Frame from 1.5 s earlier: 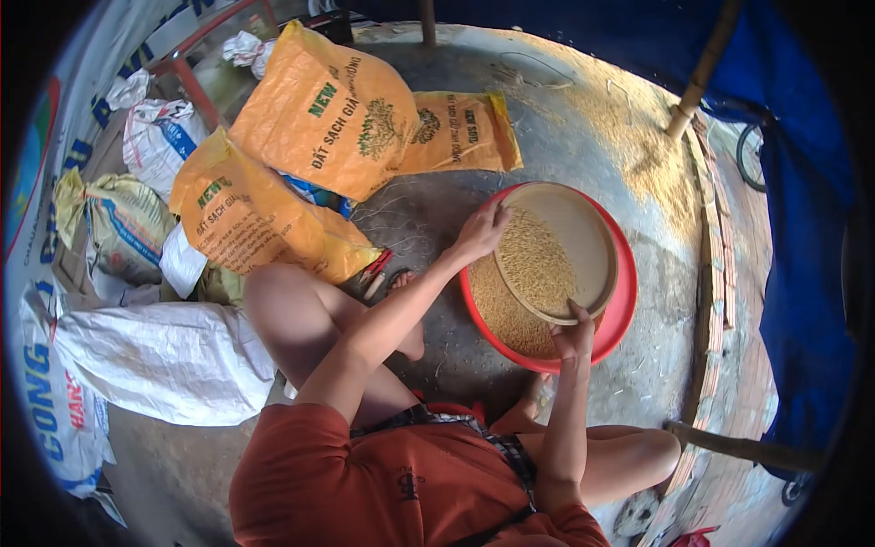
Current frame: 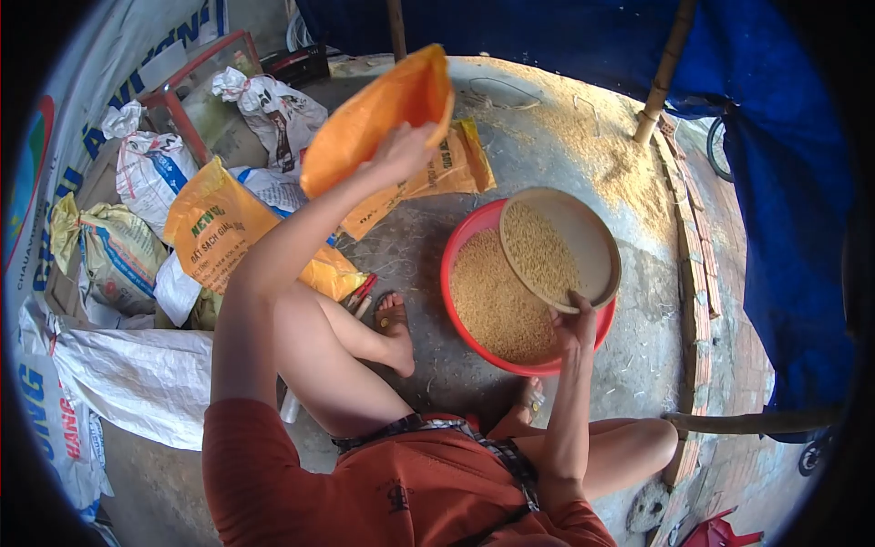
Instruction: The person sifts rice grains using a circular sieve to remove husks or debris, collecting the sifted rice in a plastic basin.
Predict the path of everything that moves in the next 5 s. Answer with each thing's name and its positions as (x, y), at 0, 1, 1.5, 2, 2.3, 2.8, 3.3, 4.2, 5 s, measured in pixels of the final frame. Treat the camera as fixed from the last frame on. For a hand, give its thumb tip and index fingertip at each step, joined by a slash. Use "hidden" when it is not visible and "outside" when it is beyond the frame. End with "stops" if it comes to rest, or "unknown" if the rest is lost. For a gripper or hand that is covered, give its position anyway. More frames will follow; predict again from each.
round woven sieve: (558, 249) (499, 159) (515, 175) (469, 132) (430, 116) (552, 148) (571, 292) (566, 282) (523, 278)
open orange printed sack: (376, 120) (408, 175) (414, 191) (383, 175) (374, 172) (409, 179) (329, 118) (449, 135) (449, 135)
left hand: (433, 147)/(431, 129) (404, 155)/(418, 128) (429, 170)/(441, 133) (407, 130)/(398, 99) (379, 124)/(365, 100) (357, 130)/(353, 123) (224, 83)/(230, 85) (469, 262)/(458, 227) (461, 253)/(447, 237)
right hand: (574, 294)/(570, 286) (566, 188)/(553, 190) (553, 189)/(546, 190) (494, 144)/(496, 142) (466, 132)/(466, 116) (587, 191)/(588, 190) (584, 317)/(589, 316) (572, 313)/(577, 306) (533, 308)/(531, 305)

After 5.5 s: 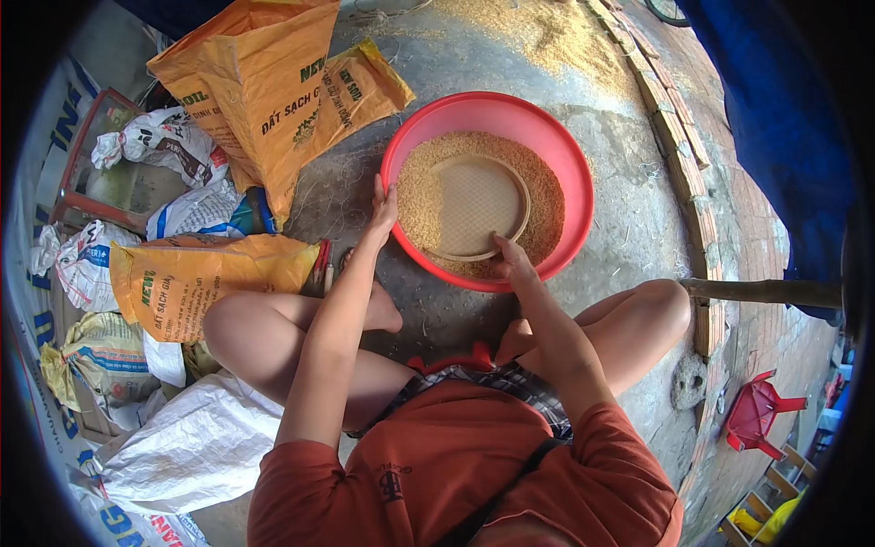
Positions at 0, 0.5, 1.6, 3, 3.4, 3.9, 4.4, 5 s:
round woven sieve: (473, 206) (480, 187) (472, 179) (490, 178) (487, 177) (489, 182) (490, 182) (486, 189)
open orange printed sack: (260, 96) (260, 96) (260, 96) (269, 70) (206, 190) (198, 185) (203, 176) (203, 176)
left hand: (394, 186)/(379, 175) (392, 185)/(376, 177) (407, 156)/(414, 156) (283, 105)/(249, 99) (233, 208)/(223, 226) (223, 186)/(249, 180) (258, 136)/(268, 135) (426, 174)/(427, 168)
right hand: (494, 232)/(490, 229) (514, 224)/(509, 220) (526, 205)/(515, 208) (536, 210)/(535, 199) (529, 211)/(533, 195) (533, 212)/(535, 199) (533, 214)/(537, 200) (543, 209)/(539, 204)

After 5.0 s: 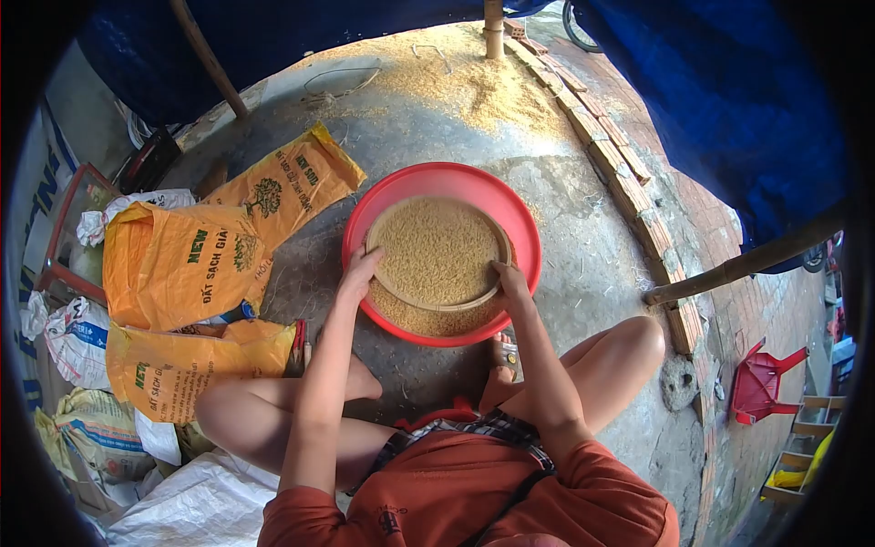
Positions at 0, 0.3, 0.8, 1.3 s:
round woven sieve: (437, 253) (425, 261) (434, 226) (427, 211)
left hand: (382, 248)/(383, 243) (366, 261)/(368, 261) (354, 225)/(361, 221) (345, 220)/(355, 219)
right hand: (492, 262)/(488, 258) (482, 270)/(489, 269) (505, 244)/(511, 238) (505, 237)/(509, 233)

